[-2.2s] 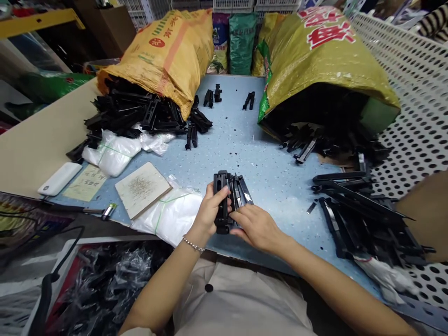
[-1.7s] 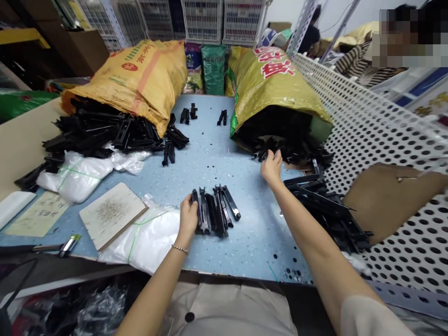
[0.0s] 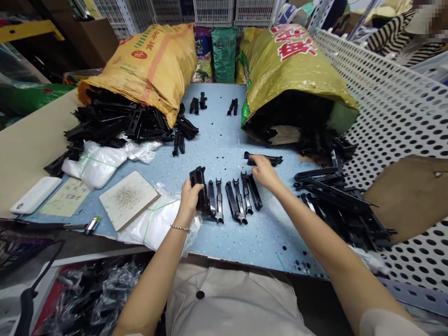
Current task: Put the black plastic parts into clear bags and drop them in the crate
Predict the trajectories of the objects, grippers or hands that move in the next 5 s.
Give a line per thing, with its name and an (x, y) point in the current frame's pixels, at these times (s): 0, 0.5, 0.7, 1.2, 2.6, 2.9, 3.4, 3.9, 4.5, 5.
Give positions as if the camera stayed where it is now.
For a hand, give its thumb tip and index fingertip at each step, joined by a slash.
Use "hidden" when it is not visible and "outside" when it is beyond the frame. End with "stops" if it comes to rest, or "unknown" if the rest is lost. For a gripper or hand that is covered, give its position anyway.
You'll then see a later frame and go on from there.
bunch of black plastic parts: hidden hidden hidden hidden hidden hidden (234, 197) (210, 201) (212, 210) (214, 216)
bunch of black plastic parts: (264, 160) (256, 180) (240, 197) (220, 205) (213, 191) stops
bunch of black plastic parts: (201, 192) (229, 198) stops
left hand: (202, 185)/(200, 180) (235, 196)/(221, 175) (247, 199)/(243, 185) (225, 193)/(228, 190) (234, 204)/(233, 198) (226, 204)/(225, 198) (243, 194)/(234, 180) (214, 193)/(210, 182) unknown
right hand: (253, 170)/(249, 163) (251, 172)/(248, 172) (253, 187)/(248, 196) (236, 202)/(234, 211) (326, 151)/(337, 145) (321, 141)/(334, 136) (257, 192)/(257, 187) (221, 229)/(225, 226) (253, 204)/(259, 192) (217, 237)/(218, 226)

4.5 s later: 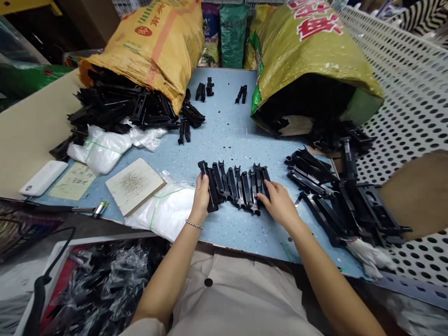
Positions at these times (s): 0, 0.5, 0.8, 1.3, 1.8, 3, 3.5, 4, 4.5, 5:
bunch of black plastic parts: (220, 200) (221, 206) (219, 207) (202, 212) (186, 208) (200, 212) hidden hidden hidden hidden
bunch of black plastic parts: (221, 181) (221, 181) (221, 181) (221, 181) (221, 181) (221, 181) (220, 187) (225, 187) (231, 188) (202, 199)
clear plastic bag: hidden hidden (186, 216) (185, 226) (183, 229) (194, 208) hidden hidden hidden hidden
right hand: (261, 196)/(266, 184) (225, 227)/(224, 216) (224, 226)/(221, 221) (212, 227)/(201, 225) (197, 221)/(193, 221) (207, 218)/(199, 229) (214, 180)/(203, 177) unknown

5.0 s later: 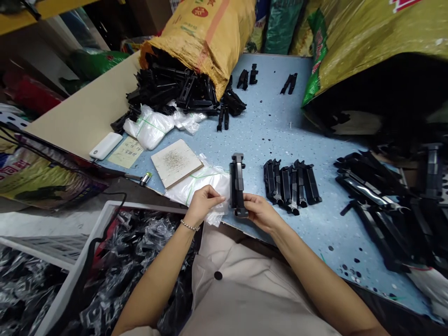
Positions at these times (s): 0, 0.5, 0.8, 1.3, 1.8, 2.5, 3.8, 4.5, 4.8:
bunch of black plastic parts: (237, 185) (241, 184) (250, 189) (243, 186) (235, 183) (246, 219) hidden hidden hidden
bunch of black plastic parts: (272, 181) (272, 181) (272, 181) (272, 181) (272, 181) (272, 181) (267, 170) (240, 191) (248, 190)
left hand: (226, 199)/(218, 199) (227, 203)/(222, 202) (223, 198)/(216, 200) (220, 199)/(212, 199) (205, 193)/(200, 195) (213, 204)/(221, 186) (186, 252)/(184, 261) (233, 203)/(227, 204) (228, 203)/(217, 203)
right hand: (239, 207)/(234, 203) (242, 206)/(234, 201) (248, 212)/(238, 204) (243, 207)/(240, 205) (233, 204)/(232, 203) (258, 234)/(243, 244) (281, 169)/(272, 162) (243, 207)/(237, 206) (245, 204)/(237, 204)

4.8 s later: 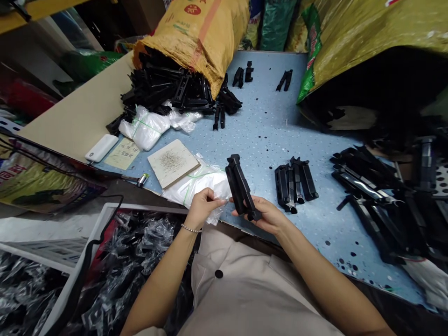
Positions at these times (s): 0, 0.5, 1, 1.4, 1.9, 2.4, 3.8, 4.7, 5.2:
bunch of black plastic parts: (242, 188) (230, 192) (235, 189) (239, 189) (240, 187) (234, 185) (238, 196) hidden hidden
clear plastic bag: (218, 202) (218, 206) (217, 207) (217, 207) (217, 205) (213, 202) (240, 194) hidden hidden
left hand: (225, 202)/(214, 202) (227, 204)/(222, 204) (222, 198)/(222, 188) (221, 197)/(221, 188) (221, 198)/(220, 190) (216, 197)/(207, 191) (247, 231)/(269, 210) (149, 226)/(146, 223) (165, 219)/(160, 221)
right hand: (242, 202)/(235, 203) (237, 204)/(230, 204) (237, 204)/(229, 202) (240, 204)/(233, 201) (241, 203)/(234, 200) (239, 198)/(232, 198) (253, 212)/(254, 221) (230, 216)/(230, 211) (266, 212)/(262, 209)

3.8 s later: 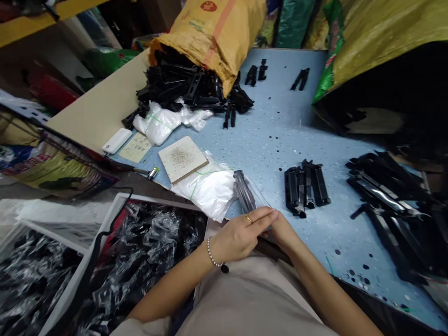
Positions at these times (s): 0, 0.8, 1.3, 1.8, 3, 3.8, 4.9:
bunch of black plastic parts: (296, 190) (296, 190) (296, 190) hidden (232, 188) (229, 202) hidden
clear plastic bag: hidden hidden hidden (220, 185) (212, 197) (214, 194) (190, 244)
left hand: (252, 231)/(277, 212) (157, 217)/(154, 214) (172, 211)/(167, 213) (229, 200)/(225, 196) (211, 190)/(205, 189) (201, 198)/(211, 178) (191, 234)/(190, 241)
right hand: (260, 213)/(260, 221) (236, 214)/(236, 209) (273, 214)/(269, 210) unknown

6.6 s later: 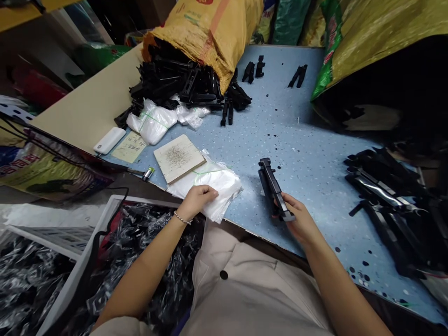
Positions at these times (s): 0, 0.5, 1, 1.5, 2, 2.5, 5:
bunch of black plastic parts: (274, 190) (258, 190) (257, 191) (235, 172) (236, 178) (242, 202) hidden
left hand: (218, 194)/(214, 199) (221, 202)/(216, 197) (219, 196)/(213, 201) (217, 196)/(216, 199) (200, 194)/(209, 183) (195, 197)/(206, 191) unknown
right hand: (276, 201)/(271, 198) (259, 201)/(258, 203) (257, 203)/(256, 205) (235, 184)/(234, 186) (237, 192)/(234, 192) (244, 212)/(231, 216) (252, 171)/(248, 171)

